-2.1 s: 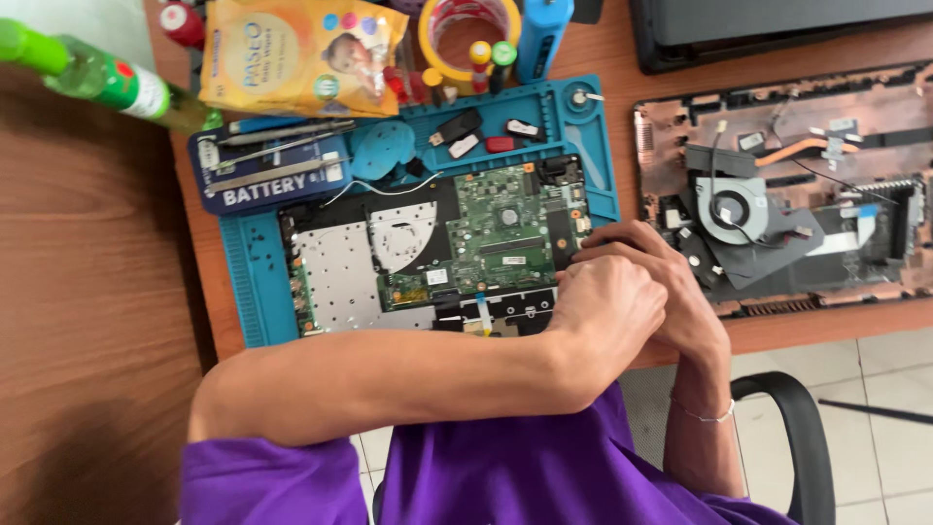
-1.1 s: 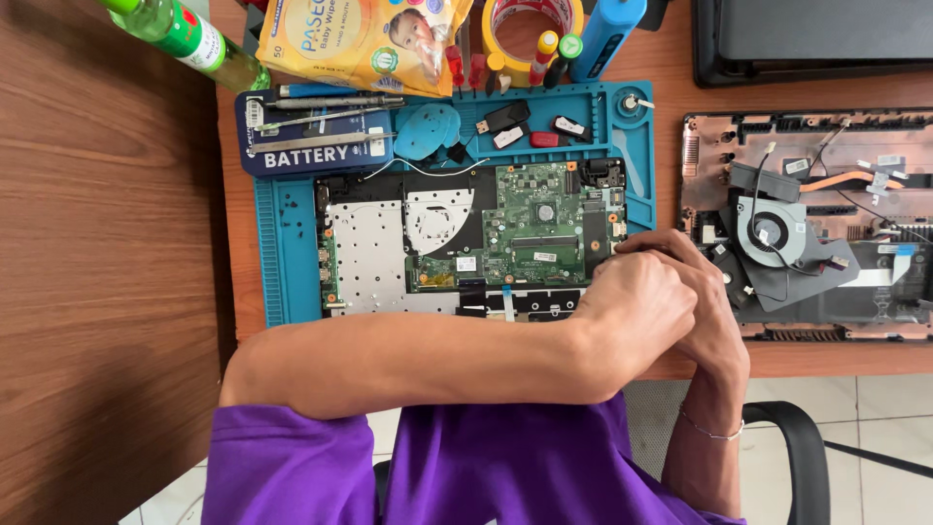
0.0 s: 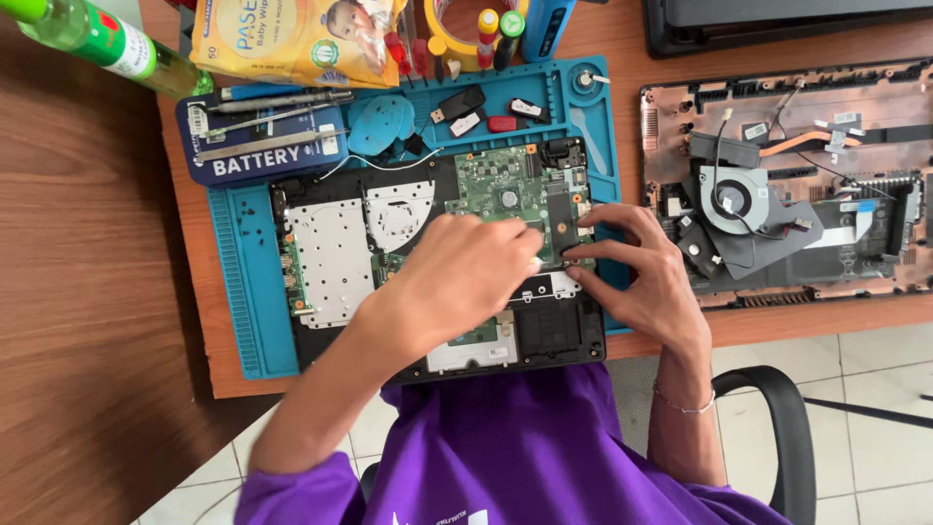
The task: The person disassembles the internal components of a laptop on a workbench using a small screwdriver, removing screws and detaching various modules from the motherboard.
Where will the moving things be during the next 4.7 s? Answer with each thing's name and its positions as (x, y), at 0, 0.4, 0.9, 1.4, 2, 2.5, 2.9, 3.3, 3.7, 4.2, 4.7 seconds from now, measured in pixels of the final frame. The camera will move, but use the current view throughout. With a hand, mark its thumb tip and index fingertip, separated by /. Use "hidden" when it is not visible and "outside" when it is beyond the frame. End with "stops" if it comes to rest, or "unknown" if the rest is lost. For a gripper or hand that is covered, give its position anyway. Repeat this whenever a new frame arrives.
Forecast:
small green screwdriver: (535, 262) (489, 271) (493, 280) (478, 265) (479, 260) (430, 247) (422, 274) (417, 279) (300, 307) (245, 312) (369, 297)
left hand: (535, 268)/(519, 259) (486, 279)/(471, 268) (490, 294)/(478, 273) (484, 275)/(472, 266) (507, 279)/(496, 270) (443, 260)/(444, 265) (422, 283)/(416, 274) (415, 287)/(407, 278) (305, 311)/(296, 302) (251, 314)/(237, 310) (369, 307)/(360, 293)
right hand: (573, 272)/(572, 253) (560, 278)/(565, 247) (544, 291)/(546, 268) (545, 287)/(546, 267) (516, 286)/(511, 268) (520, 255)/(519, 241) (545, 256)/(547, 231) (549, 271)/(551, 227) (541, 268)/(540, 220) (529, 264)/(528, 224) (521, 263)/(517, 219)

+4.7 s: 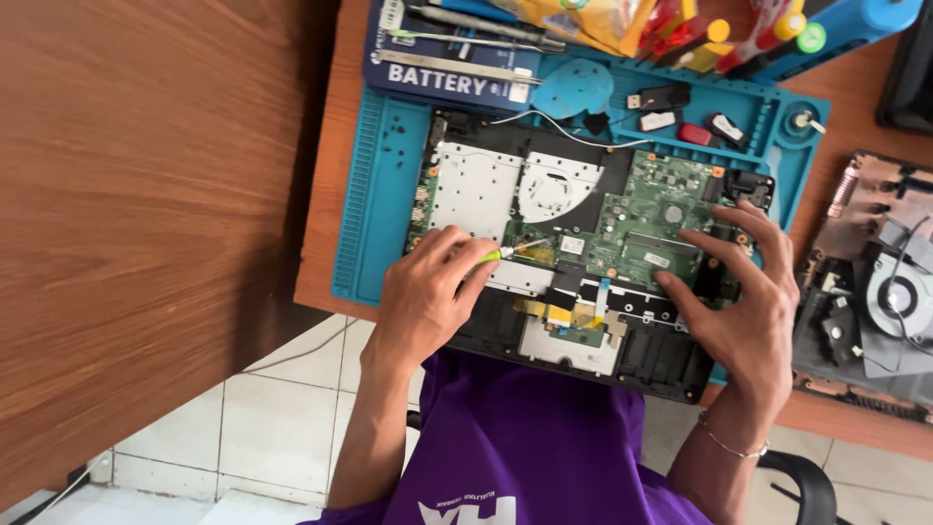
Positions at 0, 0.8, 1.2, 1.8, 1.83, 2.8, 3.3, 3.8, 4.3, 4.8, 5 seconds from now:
small green screwdriver: (500, 254) (407, 229) (368, 217) (374, 225) (373, 221) (334, 97) (344, 57) (342, 44) (346, 45) (341, 45) (338, 48)
blue battery box with tools on top: (452, 60) (452, 60) (452, 60) (452, 60) (452, 60) (452, 60) (466, 53) (463, 46) (468, 38) stops
left hand: (495, 264)/(494, 247) (414, 234)/(405, 220) (374, 219)/(373, 182) (374, 228)/(383, 162) (372, 229)/(382, 160) (365, 91)/(359, 78) (387, 61)/(372, 41) (385, 54)/(372, 43) (385, 49)/(371, 39) (369, 41)/(368, 47) (365, 37)/(363, 51)
right hand: (662, 278)/(687, 234) (664, 272)/(686, 231) (665, 264)/(680, 225) (670, 256)/(685, 227) (671, 255)/(687, 224) (687, 235)/(698, 203) (567, 142)/(571, 75) (563, 135)/(552, 79) (560, 137)/(551, 80) (612, 88)/(605, 54) (639, 29)/(602, 34)

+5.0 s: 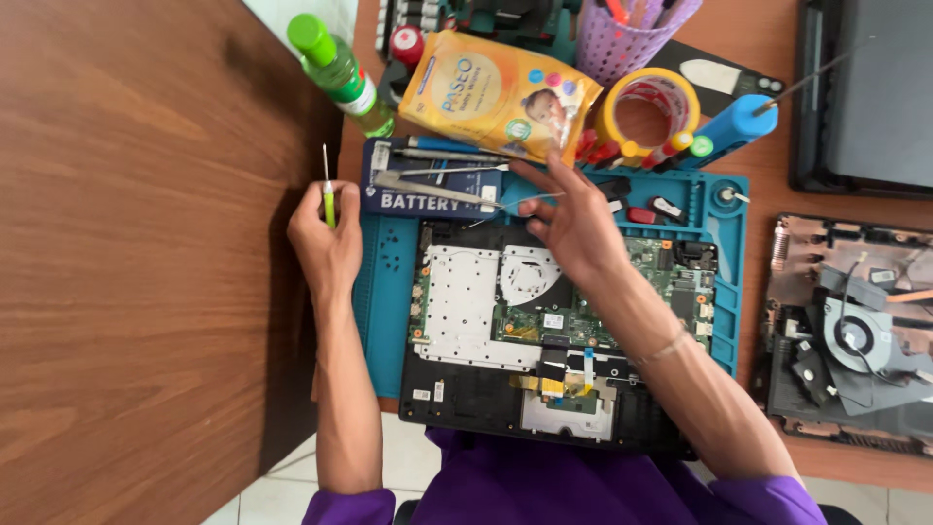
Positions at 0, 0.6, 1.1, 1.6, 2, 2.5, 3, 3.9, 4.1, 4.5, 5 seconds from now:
small green screwdriver: (328, 194) (322, 188) (329, 189) (388, 144) (397, 130) (376, 119) (358, 143) (390, 104) (395, 105) (396, 104) (396, 124)
yellow baby wipes pack: (497, 96) (503, 98) (505, 107) (529, 114) (513, 112) (491, 83) (452, 70) (486, 67) (485, 71) (495, 85) (508, 87)
blue battery box with tools on top: (432, 181) (452, 186) stops
left hand: (349, 183)/(348, 192) (343, 176)/(341, 180) (352, 170)/(352, 171) (421, 133)/(414, 123) (442, 133)/(436, 125) (420, 107)/(413, 104) (402, 128)/(390, 111) (424, 99)/(413, 90) (431, 102)/(422, 95) (434, 104)/(427, 103) (429, 130)/(403, 93)
right hand: (558, 155)/(534, 157) (538, 141)/(533, 151) (552, 150)/(525, 176) (593, 159)/(565, 177) (588, 152)/(562, 173) (574, 217)/(557, 174) (586, 225)/(565, 191) (588, 224)/(584, 186) (668, 195)/(660, 175) (687, 186)/(695, 160) (666, 204)/(669, 186)

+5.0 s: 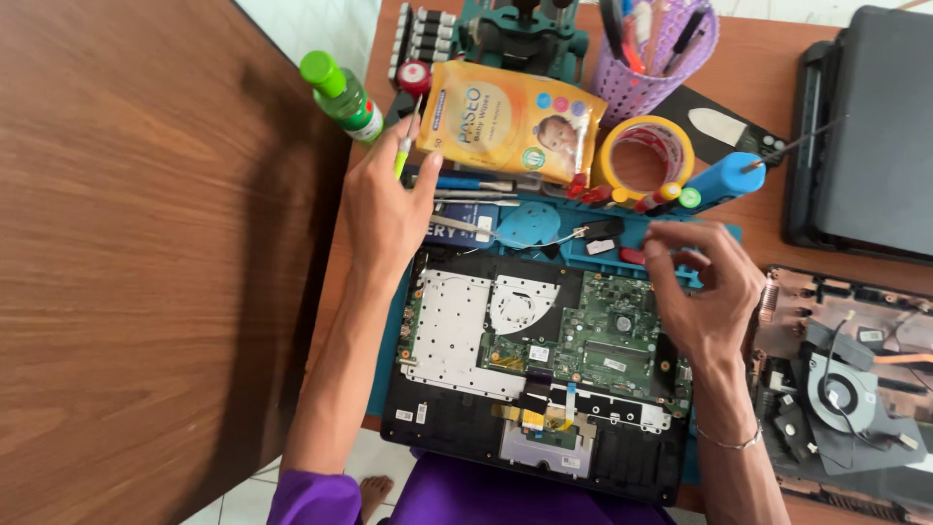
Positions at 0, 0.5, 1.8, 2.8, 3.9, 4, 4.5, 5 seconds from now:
small green screwdriver: (404, 149) (350, 204) (353, 203) (348, 206) (376, 199) (375, 200) (367, 215) (384, 317)
blue battery box with tools on top: (450, 214) (430, 213) (434, 204) (430, 201) (450, 188) (450, 189) (453, 189) (450, 198)
left hand: (434, 156)/(412, 121) (373, 202)/(362, 193) (374, 202)/(366, 184) (369, 203)/(361, 184) (393, 221)/(385, 163) (393, 220)/(386, 163) (392, 225)/(373, 175) (405, 311)/(398, 306)
right hand: (654, 241)/(657, 224) (495, 268)/(515, 202) (485, 251)/(500, 200) (493, 241)/(500, 207) (509, 231)/(517, 190) (510, 233)/(516, 193) (509, 234)/(517, 189) (664, 309)/(688, 275)

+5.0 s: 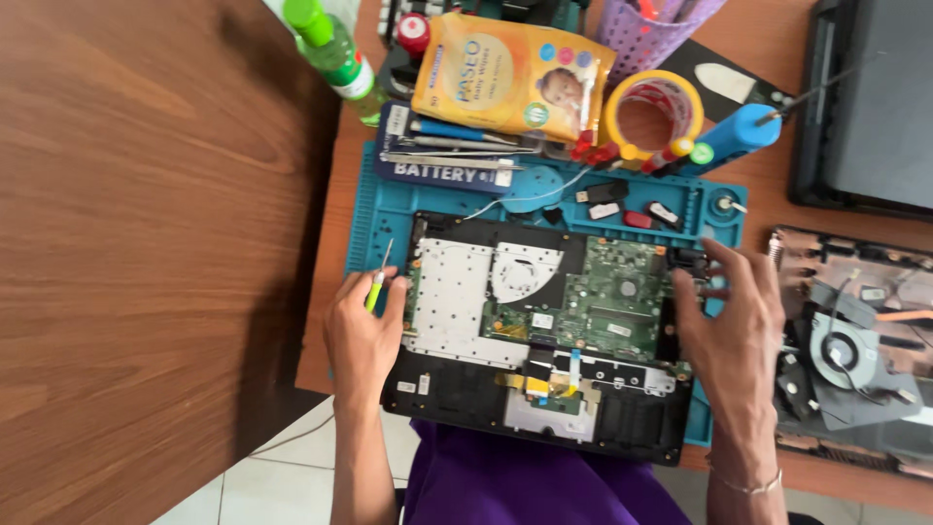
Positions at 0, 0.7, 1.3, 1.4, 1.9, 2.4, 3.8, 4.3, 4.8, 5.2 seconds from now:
small green screwdriver: (378, 283) (382, 271) (381, 256) (379, 254) (359, 311) (363, 313) (514, 346) (515, 358) (515, 354) (498, 339)
left hand: (400, 277)/(393, 271) (412, 269)/(401, 270) (410, 254)/(402, 258) (406, 254)/(400, 260) (384, 304)/(378, 296) (395, 310)/(382, 302) (526, 349)/(524, 334) (541, 374)/(527, 344) (531, 361)/(524, 343) (517, 337)/(512, 317)
right hand: (675, 273)/(703, 237) (711, 305)/(735, 273) (708, 298)/(737, 264) (708, 298)/(735, 264) (700, 320)/(733, 281) (694, 334)/(723, 291) (563, 370)/(559, 328) (619, 364)/(626, 328) (656, 350)/(665, 325) (665, 363)/(700, 318)

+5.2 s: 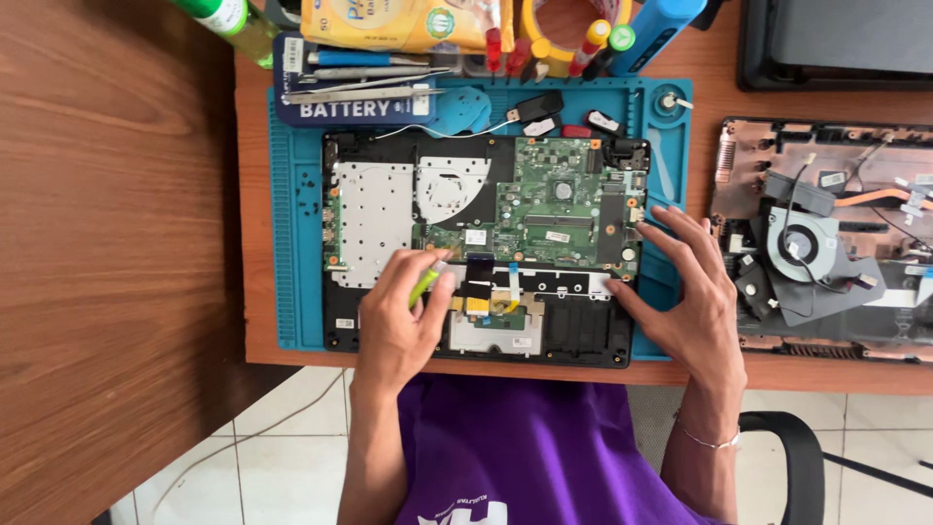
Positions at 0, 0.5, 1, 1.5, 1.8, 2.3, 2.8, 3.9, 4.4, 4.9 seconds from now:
small green screwdriver: (430, 277) (361, 265) (306, 272) (337, 278) (554, 272) (618, 245) hidden hidden hidden hidden
left hand: (449, 273)/(444, 253) (375, 256)/(374, 244) (316, 263)/(315, 266) (348, 250)/(357, 233) (556, 278)/(553, 263) (611, 261)/(609, 260) (627, 282)/(620, 281) (664, 286)/(671, 281) (667, 283)/(668, 278) (660, 289)/(673, 277)
right hand: (611, 280)/(640, 225) (633, 275)/(674, 215) (704, 271)/(682, 209) (632, 275)/(654, 216) (626, 277)/(628, 231) (624, 277)/(628, 233) (630, 281)/(633, 236) (636, 288)/(648, 249) (641, 283)/(654, 270) (632, 280)/(642, 243)

